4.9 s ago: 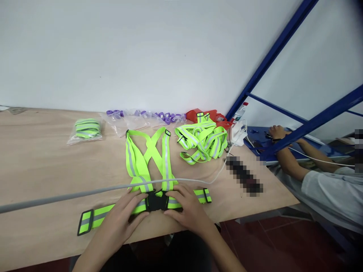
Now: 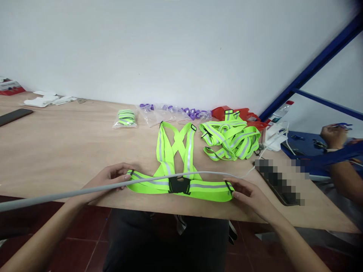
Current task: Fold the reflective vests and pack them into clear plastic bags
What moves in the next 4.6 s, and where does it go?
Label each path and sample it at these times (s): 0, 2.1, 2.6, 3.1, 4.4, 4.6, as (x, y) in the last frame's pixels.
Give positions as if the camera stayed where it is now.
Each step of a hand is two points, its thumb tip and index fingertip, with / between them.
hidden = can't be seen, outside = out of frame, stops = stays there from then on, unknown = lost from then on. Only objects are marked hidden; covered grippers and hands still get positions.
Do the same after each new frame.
left hand: (134, 175)/(140, 171) (127, 191)/(135, 172) unknown
right hand: (229, 190)/(220, 180) (228, 199)/(220, 183) (230, 200)/(220, 187) (228, 202)/(219, 184) (191, 184)/(184, 173) (191, 179)/(186, 166)

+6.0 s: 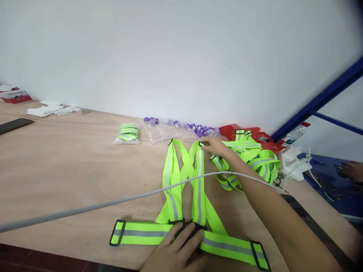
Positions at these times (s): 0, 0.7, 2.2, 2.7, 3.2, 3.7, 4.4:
neon yellow reflective strap vest: (187, 202) (186, 203) (188, 208) (187, 209) (187, 208) (187, 209) (189, 211)
left hand: (194, 260)/(205, 254) (201, 269)/(207, 246) (201, 264)/(200, 260) (200, 264)/(200, 261) (201, 268)/(202, 261) (200, 264)/(199, 261) (196, 256)/(201, 261)
right hand: (201, 147)/(198, 144) (204, 147)/(201, 144) (202, 145)/(202, 143) (196, 146)/(198, 143) (171, 148)/(171, 143) (182, 141)/(180, 138) (182, 136)/(179, 133)

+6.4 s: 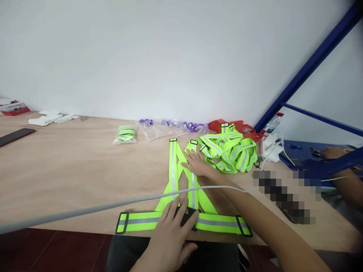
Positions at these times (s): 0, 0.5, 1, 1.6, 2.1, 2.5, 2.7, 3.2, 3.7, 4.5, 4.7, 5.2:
left hand: (189, 242)/(200, 212) (191, 245)/(202, 214) (190, 224)/(195, 210) (191, 223)/(192, 214) (211, 253)/(214, 224) (213, 258)/(213, 222) (211, 255)/(210, 219) (209, 262)/(209, 225) (201, 249)/(207, 230) (176, 236)/(178, 214) (171, 231)/(174, 208) (180, 234)/(185, 217)
right hand: (180, 162)/(183, 151) (182, 158)/(183, 149) (239, 231)/(232, 213) (240, 226)/(231, 210) (247, 234)/(247, 212) (238, 250)/(238, 226) (231, 244)/(233, 218) (227, 237)/(235, 213) (173, 260)/(170, 225) (185, 229)/(175, 217) (184, 225)/(175, 218) (182, 227)/(178, 227)

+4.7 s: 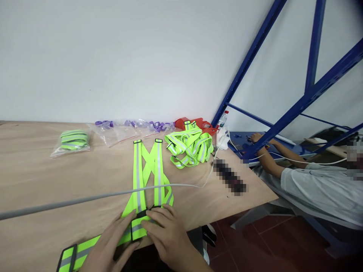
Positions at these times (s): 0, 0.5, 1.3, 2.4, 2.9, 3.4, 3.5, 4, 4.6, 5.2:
left hand: (134, 241)/(137, 215) (143, 241)/(149, 221) (125, 249)/(140, 230) (124, 244)/(140, 229) (127, 240)/(143, 226) (131, 240)/(143, 221) (130, 240)/(143, 221) (130, 241)/(135, 230) (73, 267)/(90, 237) (68, 271)/(82, 241)
right hand: (149, 230)/(139, 225) (147, 232)/(144, 233) (146, 235)/(141, 227) (171, 223)/(167, 222) (158, 229)/(152, 222) (161, 223)/(152, 223) (161, 224)/(153, 223) (134, 237)/(123, 225) (137, 237)/(124, 238) (137, 236)/(125, 239)

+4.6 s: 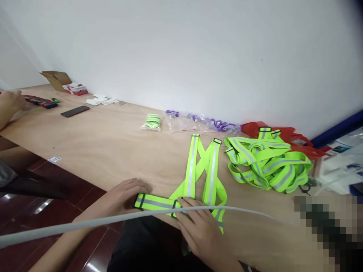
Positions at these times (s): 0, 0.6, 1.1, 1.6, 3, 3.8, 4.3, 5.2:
neon yellow reflective strap vest: (199, 190) (198, 190) (199, 188) (200, 189) (202, 188) stops
left hand: (142, 207)/(152, 194) (139, 207)/(148, 194) (150, 201)/(147, 187) (143, 208)/(145, 190) (210, 228)/(214, 234) (215, 214)/(218, 218) (201, 222)/(216, 216) (204, 232)/(213, 218)
right hand: (182, 220)/(172, 213) (182, 219)/(172, 214) (180, 221)/(173, 212) (180, 223)/(175, 214) (174, 243)/(174, 238) (223, 236)/(216, 217) (218, 230)/(212, 217) (215, 228)/(215, 227)

